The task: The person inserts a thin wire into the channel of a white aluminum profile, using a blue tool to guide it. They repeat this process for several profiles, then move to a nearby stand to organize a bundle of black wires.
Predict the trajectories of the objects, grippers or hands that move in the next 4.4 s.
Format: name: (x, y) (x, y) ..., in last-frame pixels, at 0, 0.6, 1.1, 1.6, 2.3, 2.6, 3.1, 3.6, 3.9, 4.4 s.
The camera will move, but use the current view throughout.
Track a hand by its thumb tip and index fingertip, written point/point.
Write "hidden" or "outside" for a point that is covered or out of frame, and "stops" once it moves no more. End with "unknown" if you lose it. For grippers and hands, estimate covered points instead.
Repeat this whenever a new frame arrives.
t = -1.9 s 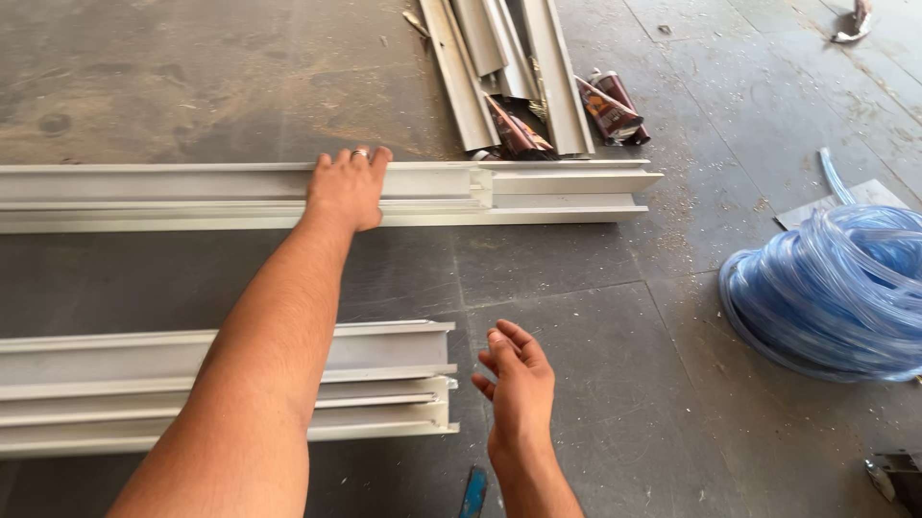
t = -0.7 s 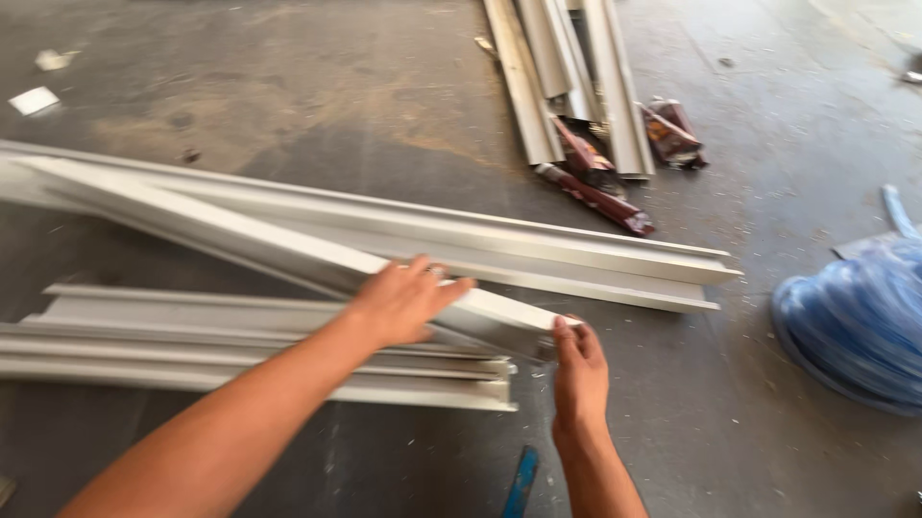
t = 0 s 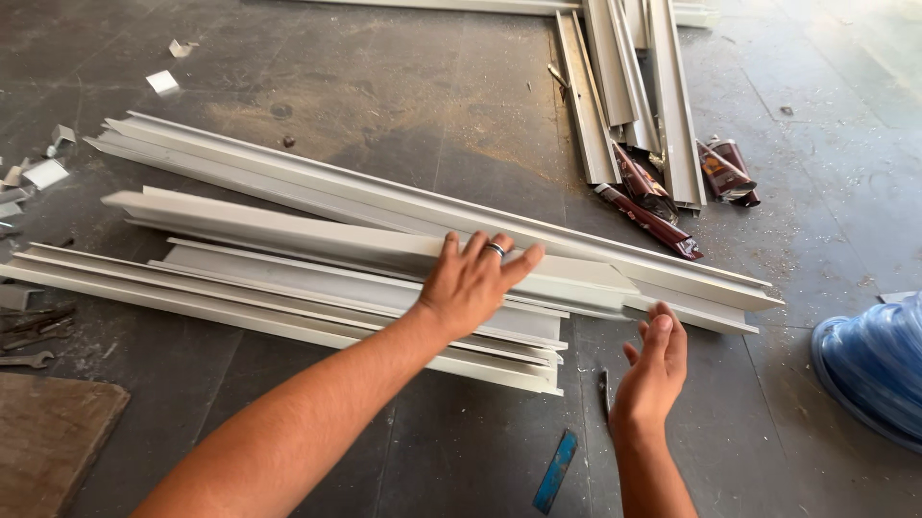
white grooved aluminum profile: (274, 325) (260, 359) (235, 427) (235, 427) (252, 410) (273, 414) (274, 423) (306, 419) stops
thin gray wire strip: (606, 391) (606, 391) (606, 391) outside outside outside outside outside outside outside
left hand: (494, 279)/(541, 240) (458, 460)/(493, 452) outside/(370, 474) (338, 502)/(339, 434) (371, 464)/(364, 407) (408, 462)/(397, 404) (503, 447)/(506, 433) (555, 417)/(560, 417) (553, 416)/(563, 422) (553, 411)/(552, 403)
right hand: (664, 318)/(661, 302) (572, 447)/(573, 416) (483, 488)/(502, 455) (608, 445)/(630, 433) (575, 516)/(563, 503) (509, 504)/(509, 495) (551, 449)/(548, 433) (590, 426)/(588, 414) (594, 429)/(589, 418) (585, 431)/(578, 421)

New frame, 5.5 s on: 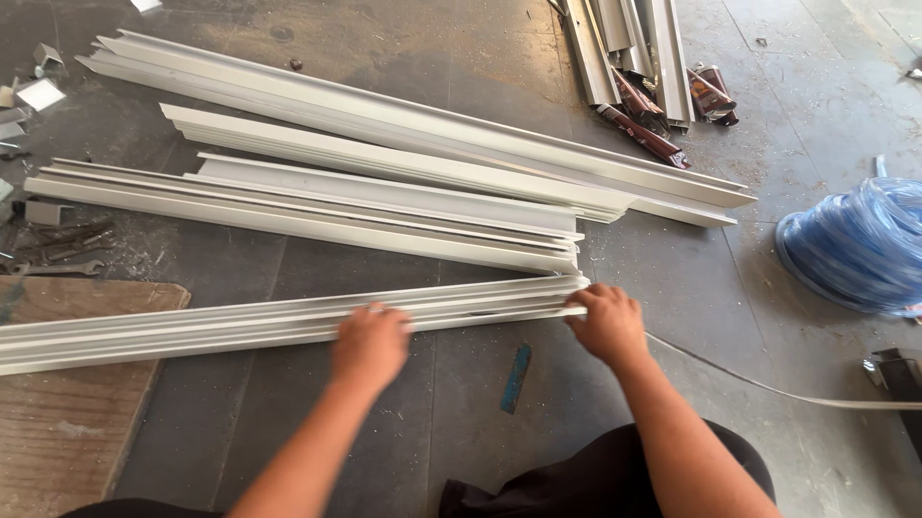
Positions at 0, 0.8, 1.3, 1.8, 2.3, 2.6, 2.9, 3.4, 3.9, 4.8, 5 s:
white grooved aluminum profile: (281, 322) (330, 321) (297, 329) (310, 327) (387, 327) (383, 327) (379, 330) (288, 330) (263, 333) (328, 321) (327, 319)
thin gray wire strip: (706, 363) (729, 355) (707, 340) (651, 342) (660, 348) (648, 344) (637, 343) (671, 359) (719, 371) (724, 352) (720, 354)
left hand: (402, 328)/(401, 322) (493, 306)/(479, 313) (393, 322)/(383, 325) (234, 336)/(222, 338) (85, 354)/(67, 354) (50, 360)/(22, 367) outside (373, 339)/(354, 298) (385, 349)/(375, 305) (347, 335)/(335, 294) (346, 335)/(335, 297)
right hand: (567, 320)/(570, 306) (537, 316)/(540, 312) (537, 319)/(544, 319) (557, 326)/(557, 326) (597, 333)/(602, 327) (597, 336)/(603, 329) (595, 335)/(600, 330) (535, 342)/(533, 338) (582, 343)/(579, 336) (565, 326)/(567, 328) (560, 323)/(562, 321)

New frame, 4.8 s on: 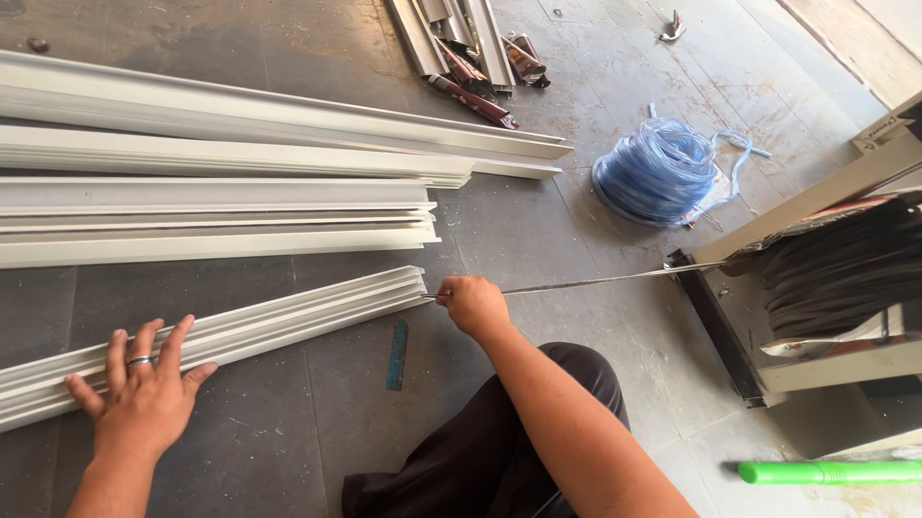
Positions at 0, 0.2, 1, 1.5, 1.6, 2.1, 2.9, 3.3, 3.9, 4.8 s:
white grooved aluminum profile: (180, 355) (179, 354) (140, 379) (125, 381) (121, 382) (60, 391) (119, 369) (184, 348) (215, 340) (199, 344)
thin gray wire strip: (569, 285) (566, 288) (543, 303) (563, 321) (566, 323) (569, 333) (582, 321) (584, 317) (572, 302) (571, 287)
flat blue blade tool: (398, 355) (398, 355) (398, 355) (398, 355) (398, 355) (398, 355) (460, 316) (440, 295) (434, 282) (431, 312)
left hand: (209, 365)/(183, 324) (208, 365)/(185, 327) (244, 369)/(219, 323) (240, 371)/(216, 327) (238, 370)/(215, 327) (242, 366)/(215, 320) (263, 353)/(231, 307) (436, 294)/(427, 280) (443, 289)/(439, 285) (438, 280)/(434, 277)
right hand: (439, 297)/(442, 298) (434, 295)/(436, 293) (466, 300)/(461, 300) (488, 302)/(489, 298) (491, 302)/(491, 298) (428, 324)/(437, 322) (457, 325)/(466, 319) (447, 308)/(446, 301) (441, 295)/(440, 292) (439, 317)/(439, 313)

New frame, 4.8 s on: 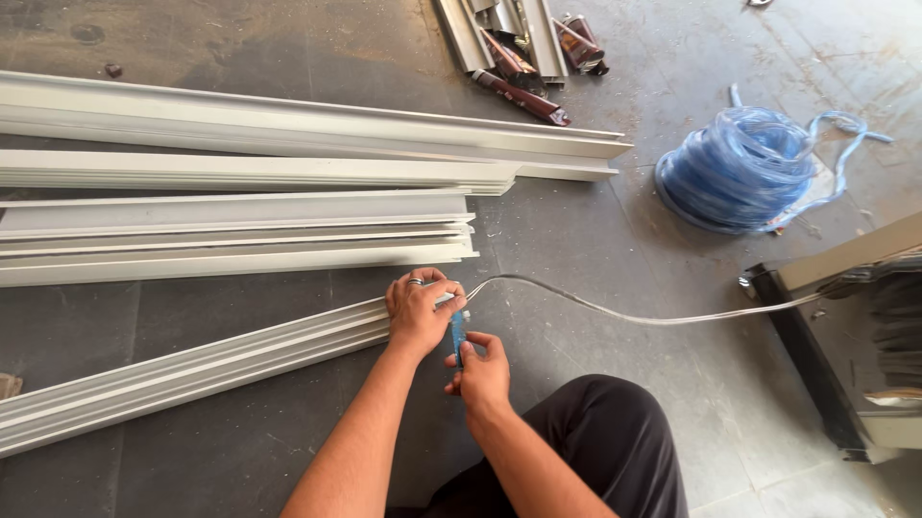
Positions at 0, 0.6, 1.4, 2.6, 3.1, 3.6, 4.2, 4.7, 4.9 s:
white grooved aluminum profile: (209, 370) (204, 369) (197, 374) (184, 375) (229, 362) (240, 356) (212, 368) (86, 409) (55, 417)
thin gray wire strip: (619, 315) (641, 307) (645, 319) (637, 302) (623, 292) (617, 293) (574, 300) (516, 330) (507, 324)
flat blue blade tool: (457, 335) (465, 349) (463, 351) (460, 364) (459, 360) (459, 359) (446, 363) stops
left hand: (463, 303)/(459, 299) (444, 288)/(440, 278) (426, 295)/(435, 297) (405, 302)/(409, 299) (401, 304)/(406, 300) (362, 311)/(376, 304) (102, 392)/(119, 376) (114, 375)/(91, 374) (133, 378)/(105, 372)
right hand: (464, 343)/(465, 336) (454, 290)/(453, 276) (463, 301)/(455, 293) (436, 310)/(447, 302) (433, 309)/(436, 300) (435, 304)/(434, 302) (433, 305)/(431, 301) (358, 345)/(356, 336) (348, 351)/(333, 340)

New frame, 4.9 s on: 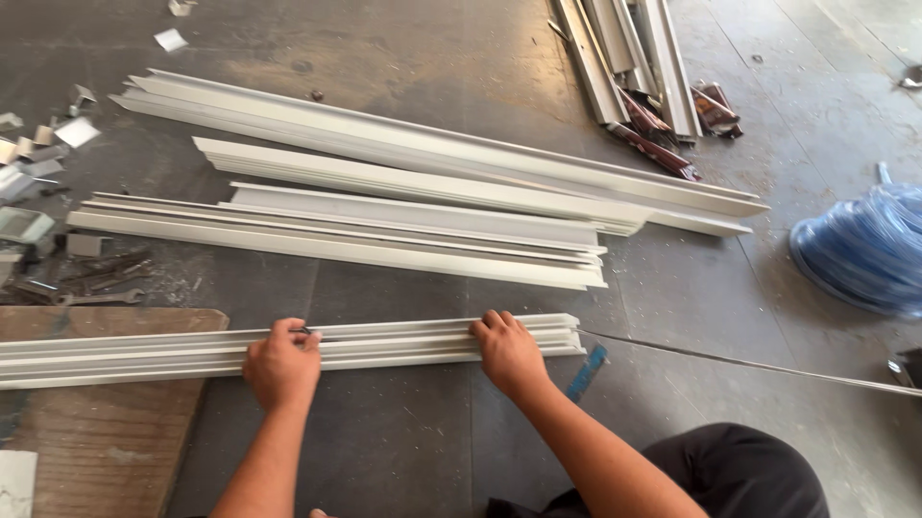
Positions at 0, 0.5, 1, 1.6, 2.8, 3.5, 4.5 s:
white grooved aluminum profile: (274, 351) (290, 353) (422, 346) (378, 348) (564, 372) (601, 360) (336, 356)
thin gray wire strip: (641, 344) (653, 353) (749, 345) (774, 356) (292, 322) (331, 319) (602, 365)
left hand: (318, 335)/(298, 326) (304, 338)/(283, 326) (307, 337)/(288, 328) (304, 332)/(292, 321) (302, 336)/(284, 327) (310, 314)/(299, 289) (301, 384)/(298, 323)
right hand: (489, 345)/(477, 333) (518, 347)/(520, 336) (643, 336)/(640, 331) (637, 339)/(643, 322) (524, 368)/(518, 355) (595, 360)/(583, 348) (327, 357)/(330, 348)

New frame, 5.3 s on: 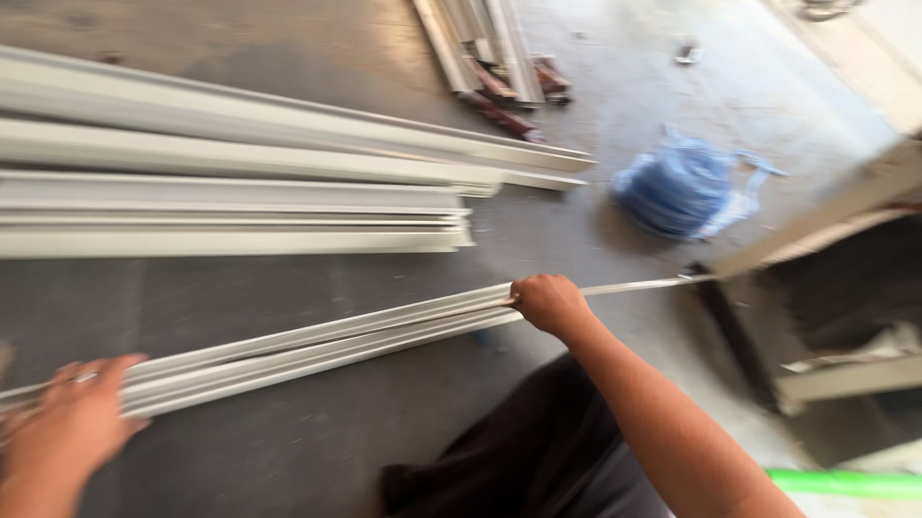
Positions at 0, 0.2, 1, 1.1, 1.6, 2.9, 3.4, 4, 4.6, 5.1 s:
white grooved aluminum profile: (267, 360) (302, 349) (329, 347) stops
thin gray wire strip: (591, 291) (597, 313) (456, 342) (455, 344) (455, 263) (422, 366) (383, 286) (436, 257) (377, 294) (373, 307)
left hand: (152, 421)/(132, 358) (185, 399)/(153, 340) (225, 313)/(259, 317) (198, 320)/(219, 325) (132, 339)/(148, 336) (172, 324)/(194, 331) (173, 328)/(193, 335) (170, 333)/(189, 342) (209, 343)/(220, 344) outside/(29, 353)
right hand: (512, 301)/(509, 300) (527, 276)/(532, 300) (268, 345)/(284, 330) (325, 343)/(326, 331) (478, 288)/(480, 295) (289, 315)/(294, 363) (350, 318)/(369, 332) (478, 302)/(488, 306) (498, 296)/(494, 290) (582, 281)/(570, 282)

